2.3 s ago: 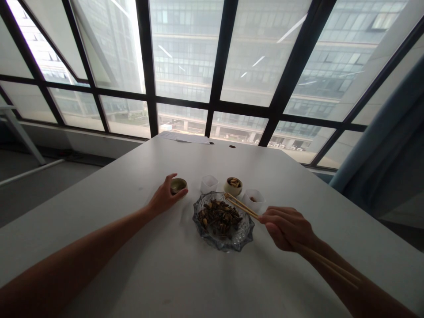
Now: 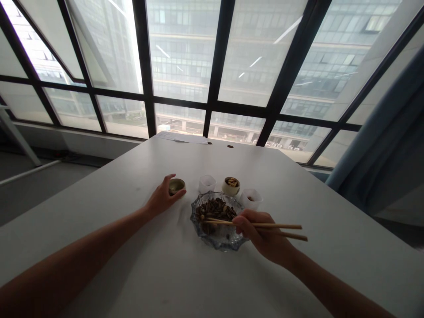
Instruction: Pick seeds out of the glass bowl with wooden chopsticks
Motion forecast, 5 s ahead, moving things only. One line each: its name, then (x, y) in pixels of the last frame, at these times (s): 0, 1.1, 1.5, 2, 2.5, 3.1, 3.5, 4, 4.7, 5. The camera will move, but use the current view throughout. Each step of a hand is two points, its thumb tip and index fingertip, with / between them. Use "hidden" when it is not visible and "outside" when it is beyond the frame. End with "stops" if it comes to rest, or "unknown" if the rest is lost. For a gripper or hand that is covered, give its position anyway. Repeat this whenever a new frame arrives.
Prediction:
pair of wooden chopsticks: (256, 226) (259, 206) (271, 242) (270, 241) (279, 212) (270, 212) (255, 191) (275, 205) (276, 204) (273, 206)
left hand: (184, 190)/(175, 176) (186, 196)/(177, 176) (185, 198)/(179, 176) (185, 198)/(179, 176) (188, 190)/(180, 172) (214, 187)/(216, 166) (214, 187)/(215, 165) (204, 182)/(200, 171) (183, 188)/(176, 177) (183, 187)/(177, 177)
right hand: (236, 217)/(239, 233) (256, 192)/(248, 203) (249, 232)/(243, 228) (250, 233)/(240, 227) (266, 196)/(255, 205) (257, 200)/(249, 203) (243, 182)/(239, 189) (253, 198)/(258, 215) (254, 197)/(255, 215) (251, 202)/(255, 219)

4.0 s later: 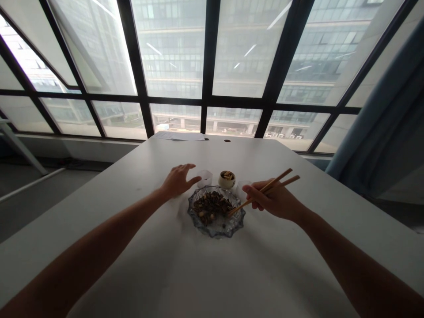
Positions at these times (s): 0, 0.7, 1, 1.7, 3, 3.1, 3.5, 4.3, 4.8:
pair of wooden chopsticks: (262, 193) (264, 193) (261, 195) (258, 195) (256, 213) (256, 213) (256, 210) (239, 192) (261, 202)
left hand: (200, 177)/(196, 168) (180, 185)/(174, 175) (181, 184)/(174, 175) (181, 185)/(174, 175) (184, 193)/(176, 174) (185, 198)/(177, 174) (185, 200)/(182, 179) stops
right hand: (242, 189)/(249, 204) (243, 187)/(247, 204) (240, 192)/(246, 208) (240, 189)/(243, 204) (256, 201)/(245, 210) (255, 202)/(245, 210) (251, 198)/(242, 204) (223, 179)/(222, 195) (239, 199)/(247, 215)

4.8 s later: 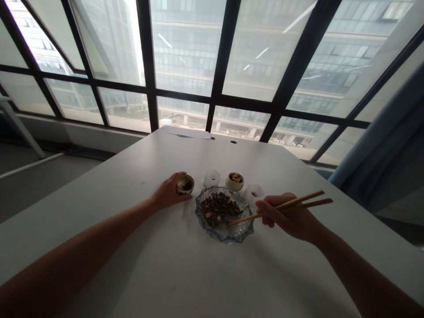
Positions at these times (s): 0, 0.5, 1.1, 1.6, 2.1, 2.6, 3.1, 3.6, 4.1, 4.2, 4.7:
pair of wooden chopsticks: (278, 209) (276, 206) (279, 207) (278, 206) (282, 205) (275, 193) (278, 191) (226, 185) (260, 195) (260, 199) (258, 211)
right hand: (255, 204)/(261, 222) (257, 197)/(258, 214) (258, 198)/(260, 215) (258, 195)/(260, 215) (260, 193)/(260, 211) (273, 176)/(265, 191) (279, 175)/(268, 190) (213, 173)/(211, 186) (247, 181)/(241, 193) (243, 188)/(243, 201) (244, 203)/(245, 220)

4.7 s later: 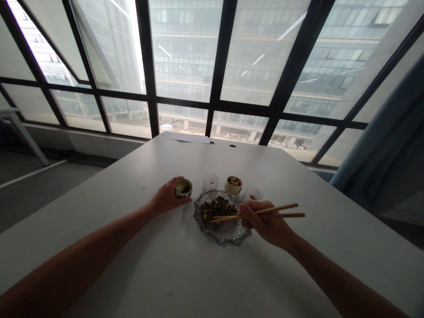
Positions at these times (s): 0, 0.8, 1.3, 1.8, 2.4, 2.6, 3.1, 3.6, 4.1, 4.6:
pair of wooden chopsticks: (255, 215) (255, 213) (254, 215) (256, 204) (286, 209) (303, 188) (310, 185) (313, 190) (263, 195) (269, 193)
left hand: (190, 199)/(185, 179) (190, 198)/(185, 179) (190, 198)/(185, 179) (190, 198)/(185, 179) (195, 187)/(187, 170) (231, 195)/(226, 175) (253, 204)/(262, 182) (222, 184)/(217, 165) (213, 186)/(218, 164) (213, 184)/(211, 166)
right hand: (241, 206)/(244, 224) (241, 203)/(240, 217) (242, 203)/(238, 216) (254, 189)/(248, 203) (267, 193)/(265, 204) (284, 172)/(282, 191) (293, 171)/(294, 191) (294, 172)/(287, 190) (251, 179)/(244, 191) (258, 179)/(250, 195)

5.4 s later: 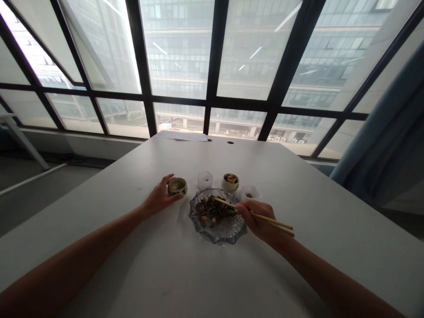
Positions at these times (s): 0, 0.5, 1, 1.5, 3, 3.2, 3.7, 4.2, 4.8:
pair of wooden chopsticks: (254, 215) (256, 204) (257, 205) (240, 212) (249, 209) (254, 202) (259, 206) (279, 198) (253, 212)
left hand: (182, 195)/(173, 176) (183, 198)/(178, 178) (183, 198)/(179, 177) (185, 200)/(179, 179) stops
right hand: (237, 206)/(238, 215) (252, 191)/(245, 201) (252, 193)/(244, 202) (222, 203)/(216, 206) (242, 198)/(236, 206) (255, 190)/(245, 200) (265, 192)/(257, 206) (275, 185)/(263, 189) (239, 201)/(236, 213)

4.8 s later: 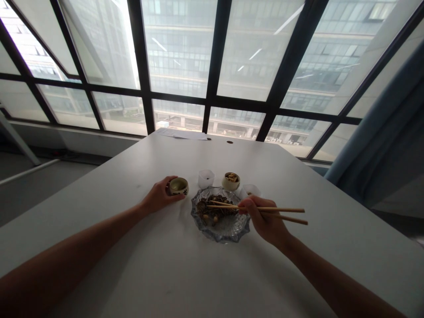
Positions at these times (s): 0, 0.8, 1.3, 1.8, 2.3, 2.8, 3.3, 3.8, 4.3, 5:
pair of wooden chopsticks: (257, 210) (253, 204) (260, 205) (259, 202) (260, 207) (258, 201) (268, 204) (292, 187) (302, 187) (253, 190)
translucent white faceted cup: (206, 178) (206, 178) (206, 178) (206, 178) (206, 178) (206, 178) (206, 178) (206, 178) (206, 178) (212, 171)
left hand: (184, 196)/(179, 179) (184, 196)/(179, 179) (184, 196)/(179, 179) (184, 196)/(179, 179) (184, 196)/(179, 179) (184, 196)/(179, 179) (185, 199)/(180, 177) (185, 202)/(182, 180) (185, 187)/(178, 169) (211, 179)/(214, 160)
right hand: (243, 199)/(239, 212) (250, 192)/(241, 204) (252, 191)/(243, 203) (250, 190)/(244, 202) (245, 197)/(242, 209) (252, 188)/(245, 200) (262, 190)/(251, 199) (278, 169)/(264, 183) (286, 171)/(275, 184) (237, 180)/(235, 188)

